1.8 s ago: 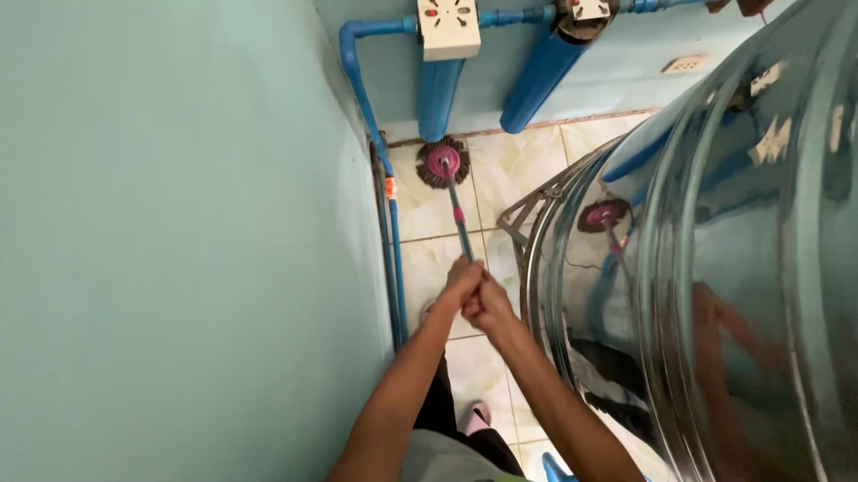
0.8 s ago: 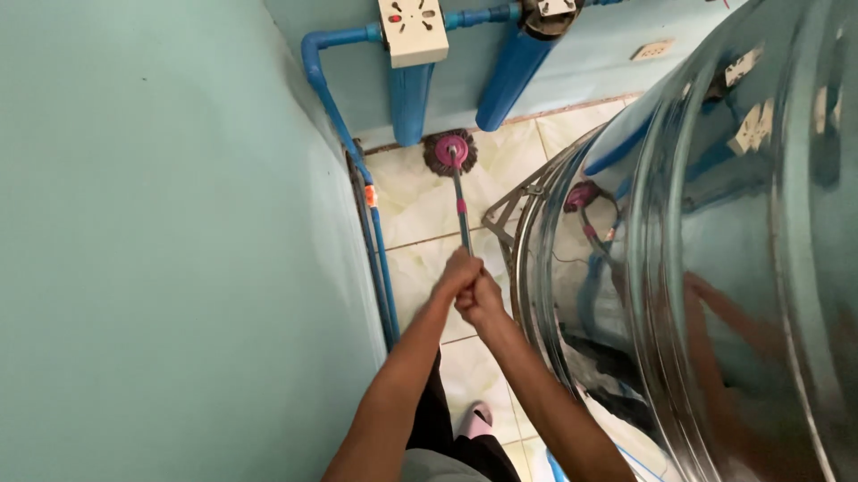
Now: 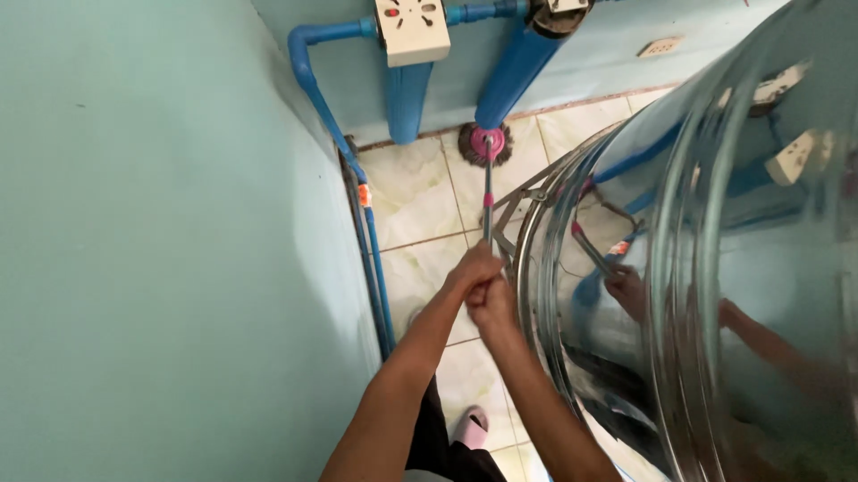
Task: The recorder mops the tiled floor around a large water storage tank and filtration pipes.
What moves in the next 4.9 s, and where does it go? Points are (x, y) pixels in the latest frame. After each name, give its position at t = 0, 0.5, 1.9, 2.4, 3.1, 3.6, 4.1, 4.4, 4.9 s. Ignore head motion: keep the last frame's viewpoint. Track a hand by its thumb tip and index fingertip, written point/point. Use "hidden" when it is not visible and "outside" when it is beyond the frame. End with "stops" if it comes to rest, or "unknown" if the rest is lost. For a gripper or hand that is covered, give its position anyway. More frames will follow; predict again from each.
pink spin mop with metal handle: (488, 199) (466, 211) (467, 208) (401, 287) (395, 266) (425, 332) (402, 277) (424, 293) (428, 268)
left hand: (489, 277)/(480, 268) (478, 276)/(474, 270) (469, 259)/(468, 255) (426, 337)/(419, 326) (425, 304)/(420, 304) (468, 393)/(449, 373) (437, 319)/(418, 306) (462, 352)/(454, 340) (447, 313)/(442, 303)
right hand: (492, 265)/(487, 273) (446, 305)/(453, 304) (440, 283)/(443, 282) (410, 395)/(412, 372) (420, 342)/(413, 333) (478, 441)/(476, 411) (434, 351)/(431, 340) (464, 382)/(457, 372) (441, 340)/(438, 331)

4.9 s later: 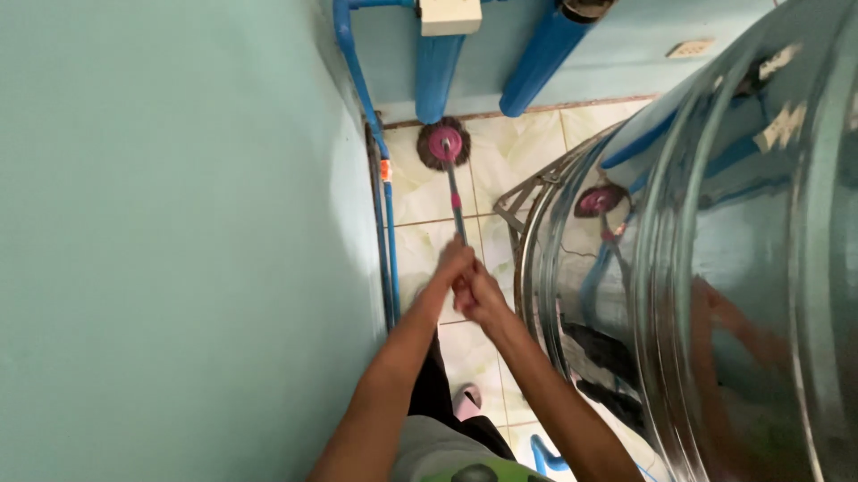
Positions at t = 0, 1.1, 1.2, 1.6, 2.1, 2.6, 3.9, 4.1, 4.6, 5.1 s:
pink spin mop with metal handle: (456, 199) (453, 221) (455, 250) (457, 222) (448, 264) (447, 206) (463, 267) (474, 230) (482, 211) (507, 176)
left hand: (467, 249)/(463, 241) (473, 273)/(463, 263) (474, 304)/(469, 291) (473, 269)/(468, 261) (470, 316)/(462, 301) (461, 248)/(458, 242) (473, 328)/(462, 305) (482, 280)/(477, 267) (490, 272)/(486, 279) (512, 224)/(506, 236)
right hand: (463, 262)/(460, 256) (472, 287)/(467, 287) (479, 327)/(479, 321) (473, 286)/(474, 286) (473, 346)/(472, 340) (460, 265)/(458, 265) (471, 353)/(467, 341) (475, 298)/(474, 299) (485, 276)/(479, 268) (506, 225)/(503, 231)

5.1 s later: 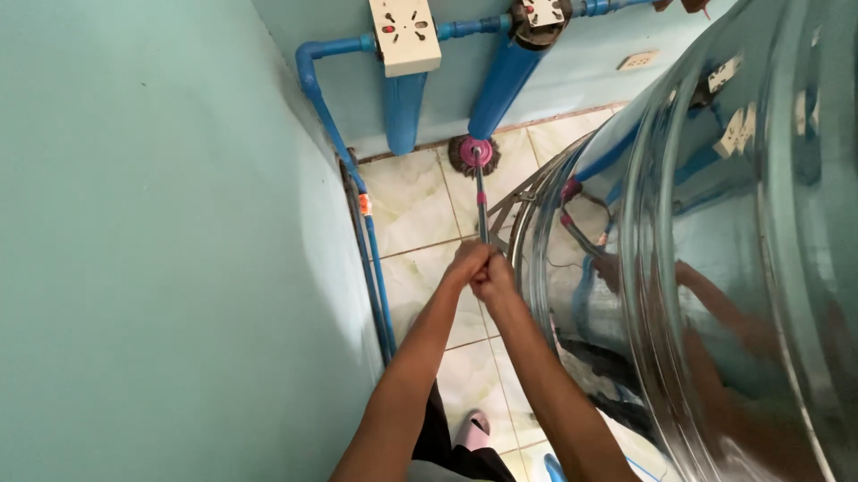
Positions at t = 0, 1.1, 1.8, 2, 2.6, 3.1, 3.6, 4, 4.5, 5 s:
pink spin mop with metal handle: (481, 198) (505, 181) (511, 195) (507, 173) (483, 160) (508, 128) (511, 144) (483, 135) (559, 109) (493, 114)
left hand: (494, 246)/(491, 258) (505, 238)/(500, 245) (490, 252)/(490, 255) (490, 226)/(491, 228) (441, 218)/(439, 217) (456, 171)/(456, 174) (459, 181)/(458, 186) (424, 160)/(425, 165) (515, 140)/(515, 145) (439, 110)/(438, 118)
right hand: (489, 246)/(487, 253) (496, 234)/(497, 240) (492, 254)/(486, 256) (493, 238)/(487, 236) (443, 216)/(438, 221) (466, 183)/(462, 186) (464, 203)/(458, 208) (431, 185)/(422, 189) (514, 154)/(507, 154) (445, 154)/(441, 156)

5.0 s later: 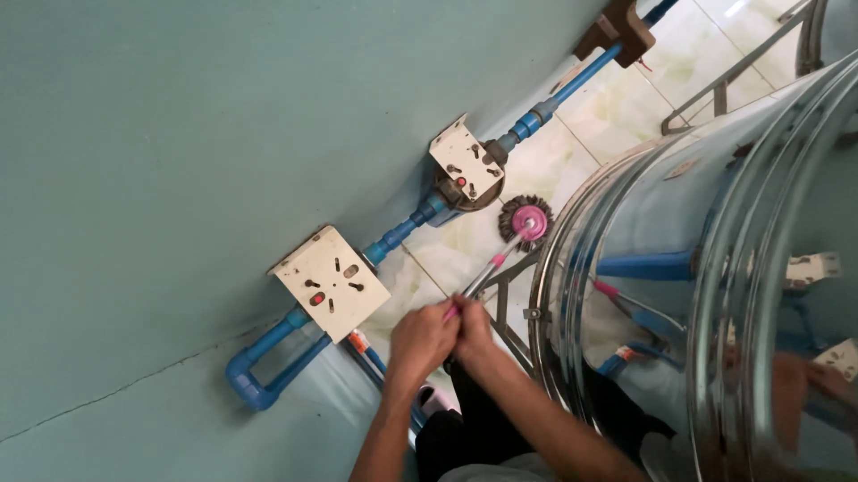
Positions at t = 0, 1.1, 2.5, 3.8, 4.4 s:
pink spin mop with metal handle: (497, 260) (521, 240) (482, 265) (520, 254) (482, 285)
left hand: (457, 313)/(454, 308) (493, 306)/(487, 303) (469, 371)/(458, 347) (474, 298)/(475, 292) (441, 339)/(440, 330)
right hand: (456, 295)/(453, 300) (483, 301)/(479, 307) (456, 341)/(462, 331) (475, 276)/(474, 278) (435, 308)/(436, 318)

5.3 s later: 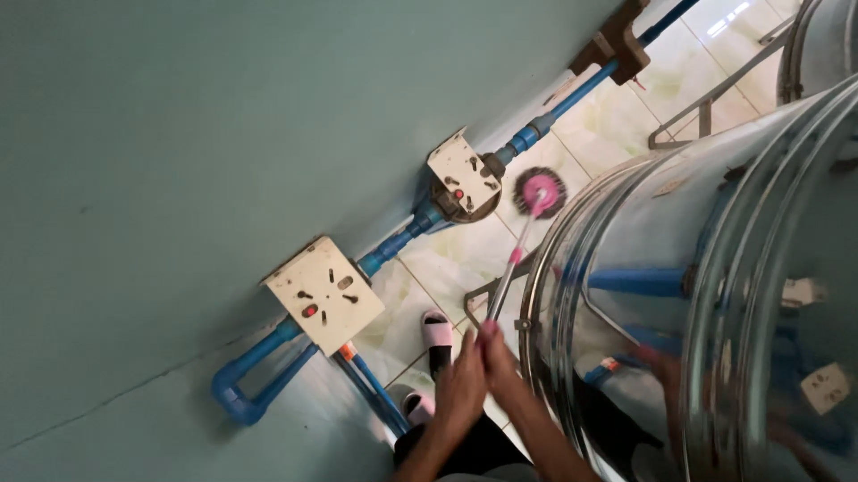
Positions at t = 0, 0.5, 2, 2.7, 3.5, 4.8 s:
pink spin mop with metal handle: (515, 256) (559, 171) (488, 386) (486, 385) (490, 411) (496, 376)
left hand: (482, 353)/(467, 327) (529, 259)/(521, 238) (517, 444)/(520, 446) (520, 438)/(510, 426) (531, 471)/(511, 456) (520, 412)/(504, 396)
right hand: (488, 319)/(483, 327) (534, 214)/(531, 218) (516, 477)/(514, 464) outside/(521, 472) outside (527, 472)/(529, 478)

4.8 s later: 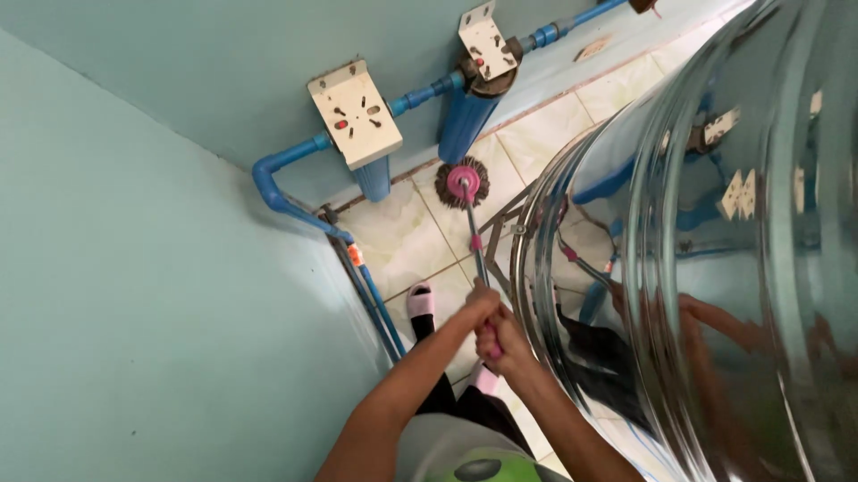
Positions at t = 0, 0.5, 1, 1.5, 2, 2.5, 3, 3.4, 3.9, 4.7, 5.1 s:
pink spin mop with metal handle: (476, 242) (464, 242) (410, 288) (455, 255) (441, 291) (438, 298) (427, 301) (408, 279) (451, 352) (401, 293) (421, 319)
left hand: (492, 292)/(480, 282) (472, 294)/(478, 301) (452, 329)/(443, 327) (499, 307)/(481, 301) (481, 343)/(474, 333) (481, 344)/(476, 342) (468, 336)/(465, 341) (447, 306)/(449, 307) (497, 380)/(490, 377) (442, 315)/(439, 313) (464, 352)/(448, 346)
right hand: (488, 308)/(488, 310) (472, 315)/(471, 307) (472, 361)/(461, 348) (512, 337)/(504, 320) (490, 378)/(483, 357) (492, 378)/(484, 363) (475, 380)/(466, 362) (464, 341)/(458, 325) (521, 414)/(513, 409) (456, 343)/(449, 335) (481, 385)/(472, 376)

